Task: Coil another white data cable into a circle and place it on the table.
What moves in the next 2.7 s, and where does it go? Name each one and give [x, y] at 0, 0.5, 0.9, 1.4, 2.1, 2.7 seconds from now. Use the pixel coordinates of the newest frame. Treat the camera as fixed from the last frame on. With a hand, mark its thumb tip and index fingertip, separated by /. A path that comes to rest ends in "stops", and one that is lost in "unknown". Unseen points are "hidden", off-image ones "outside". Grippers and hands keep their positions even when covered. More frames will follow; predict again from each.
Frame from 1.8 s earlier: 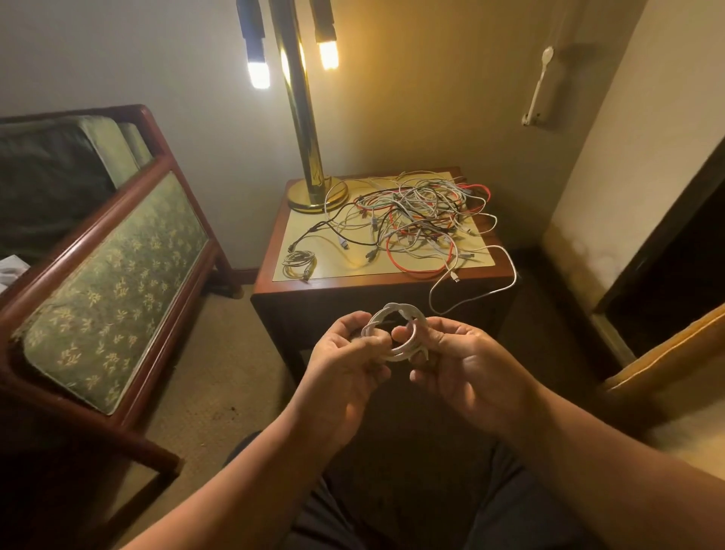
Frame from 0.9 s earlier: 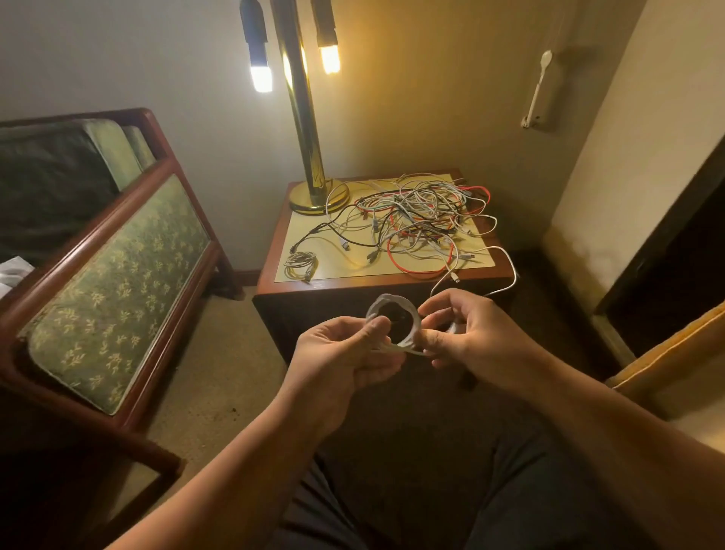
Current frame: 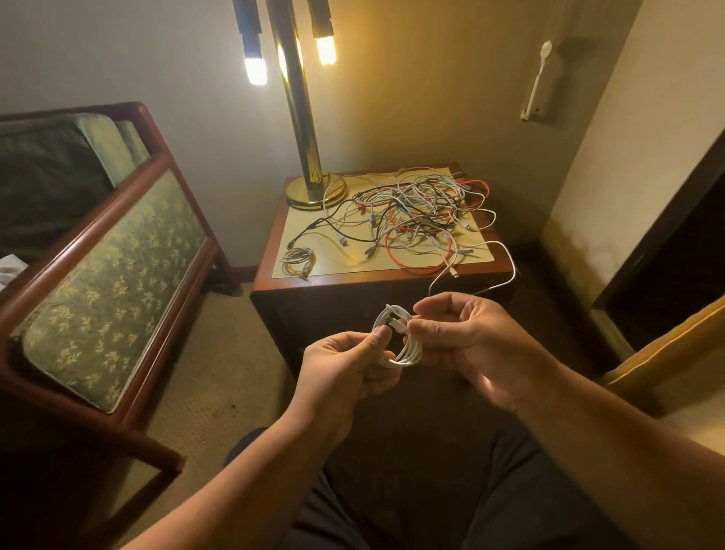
white data cable: [398, 336] [405, 355] [417, 346] [445, 358] [418, 333] [384, 337]
left hand: [386, 333]/[387, 343] [398, 344]/[391, 327] [393, 335]/[387, 327] [389, 341]/[387, 339] [378, 331]/[375, 326] [363, 332]/[368, 333]
right hand: [412, 325]/[410, 310] [411, 331]/[411, 310] [401, 341]/[393, 330] [420, 327]/[409, 337] [416, 323]/[406, 336] [410, 298]/[407, 322]

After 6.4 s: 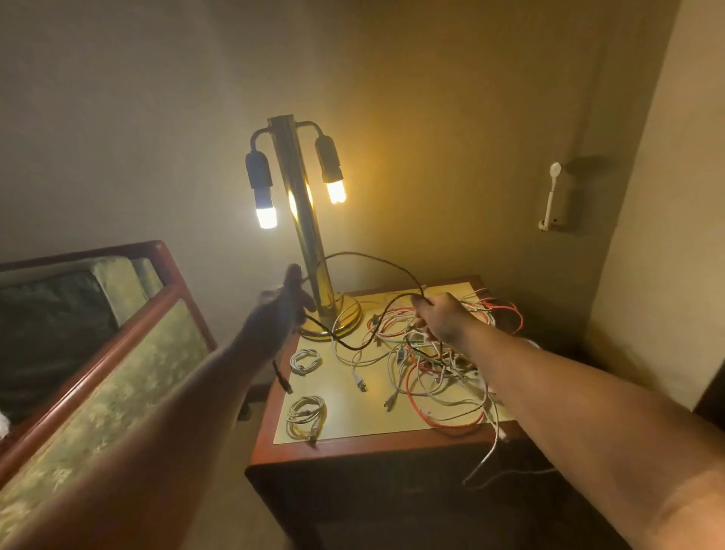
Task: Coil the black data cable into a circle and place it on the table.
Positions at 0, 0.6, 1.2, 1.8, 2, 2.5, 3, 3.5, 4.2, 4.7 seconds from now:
black data cable: [351, 297] [408, 290] [375, 308] [336, 312] [336, 320] [344, 324] [327, 324] [365, 323] [363, 339] [357, 394]
tangled pile of cables: [442, 358] [455, 366] [456, 357] [442, 356] [438, 359] [450, 361] [448, 360] [462, 357] [462, 358] [450, 362]
left hand: [303, 267]/[316, 313] [442, 330]/[437, 323] [394, 316]/[403, 331] [340, 317]/[344, 331] [346, 324]/[352, 339] [348, 313]/[360, 326] [338, 319]/[350, 329] [404, 332]/[404, 336] [350, 311]/[360, 319] [358, 351]/[345, 366]
right hand: [411, 295]/[413, 319] [403, 274]/[400, 301] [434, 360]/[397, 335] [464, 332]/[461, 329] [452, 317]/[460, 308] [417, 336]/[421, 321] [432, 346]/[432, 359] [401, 368]/[410, 362] [439, 335]/[432, 359] [450, 337]/[448, 339]

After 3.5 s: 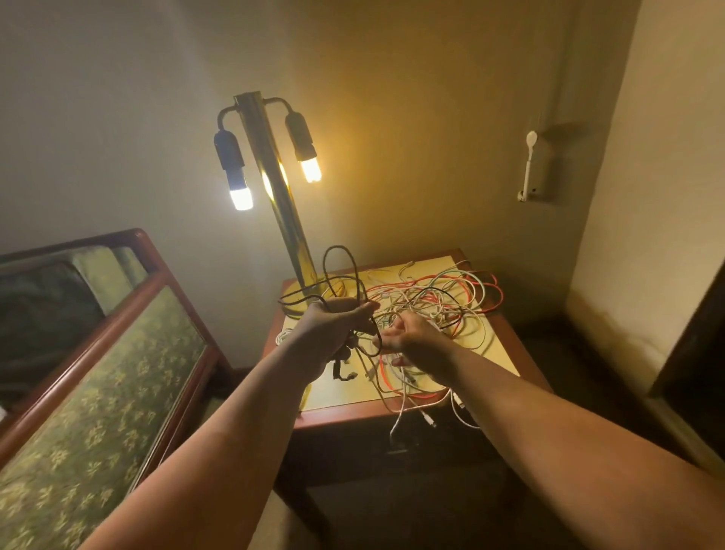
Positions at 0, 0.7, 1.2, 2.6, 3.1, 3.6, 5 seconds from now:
black data cable: [340, 297] [339, 313] [332, 364] [352, 316] [297, 315] [332, 333] [387, 321]
left hand: [374, 303]/[376, 307] [321, 285]/[333, 293] [325, 321]/[318, 337] [321, 269]/[320, 276] [245, 266]/[246, 266] [354, 307]/[341, 285] [413, 343]/[402, 322]
right hand: [376, 338]/[385, 332] [412, 306]/[407, 329] [425, 308]/[424, 310] [429, 331]/[439, 326] [417, 324]/[417, 322] [421, 304]/[431, 310] [442, 307]/[446, 315]

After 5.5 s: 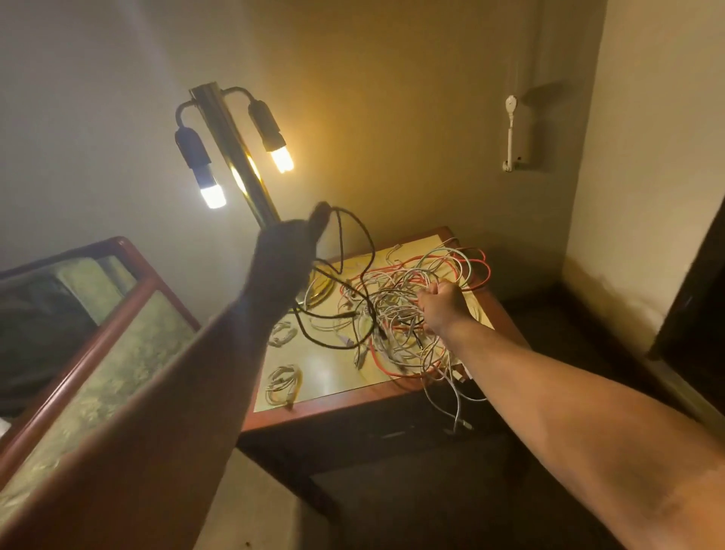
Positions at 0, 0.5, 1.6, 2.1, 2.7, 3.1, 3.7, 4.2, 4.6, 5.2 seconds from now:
black data cable: [348, 315] [316, 327] outside [299, 522] outside outside outside outside outside outside
tangled pile of cables: [415, 311] [413, 314] [394, 357] stops
right hand: [420, 289]/[428, 296] [386, 315]/[396, 273] [401, 499]/[403, 499] [467, 519]/[485, 541] outside outside outside [398, 540]/outside outside [405, 506]/[389, 529]

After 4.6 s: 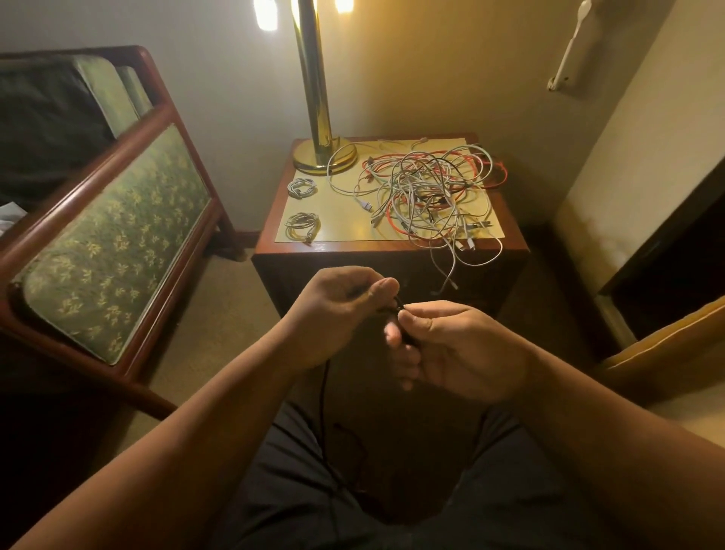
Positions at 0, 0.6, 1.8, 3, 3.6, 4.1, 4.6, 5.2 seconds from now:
black data cable: [399, 315] [442, 298] [432, 305] [419, 316] [419, 305] [436, 308] [424, 331] [418, 310]
left hand: [392, 284]/[395, 304] [437, 325]/[441, 374] [429, 359]/[420, 385] [417, 310]/[417, 342] [391, 319]/[412, 309] [413, 335]/[411, 344] [405, 308]/[408, 306] [388, 301]/[397, 287]
right hand: [398, 317]/[386, 346] [439, 260]/[421, 277] [450, 252]/[414, 295] [428, 264]/[395, 332] [450, 229]/[410, 291] [439, 248]/[417, 298] [423, 335]/[420, 359] [414, 294]/[406, 311]

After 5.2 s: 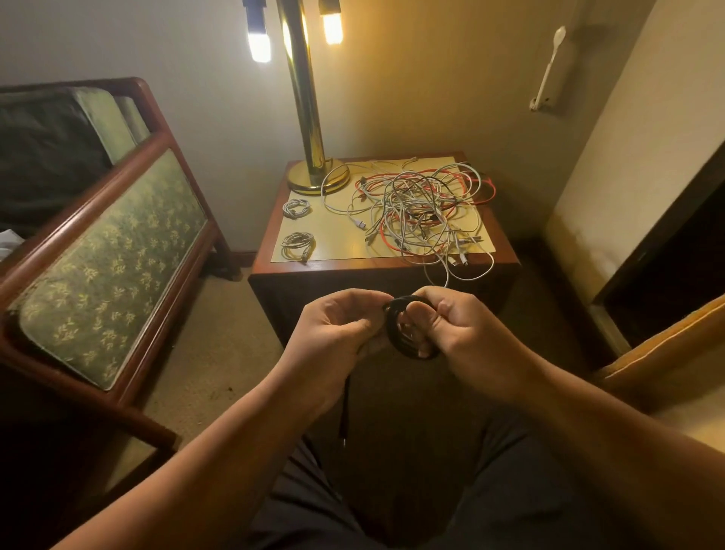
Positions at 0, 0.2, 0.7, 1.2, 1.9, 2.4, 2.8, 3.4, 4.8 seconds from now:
black data cable: [412, 327] [408, 336] [405, 342] [409, 339] [404, 355] [405, 342] [404, 341] [392, 335] [404, 322]
left hand: [382, 319]/[391, 305] [376, 323]/[387, 305] [377, 316]/[387, 309] [380, 328]/[393, 314] [399, 332]/[417, 347] [386, 346]/[381, 323] [362, 335]/[371, 322] [360, 329]/[371, 315] [382, 320]/[393, 306]
right hand: [408, 311]/[401, 328] [405, 312]/[403, 340] [410, 309]/[390, 331] [413, 306]/[406, 326] [402, 332]/[407, 349] [410, 318]/[409, 342] [414, 340]/[410, 337] [403, 330]/[392, 334] [417, 318]/[403, 328]

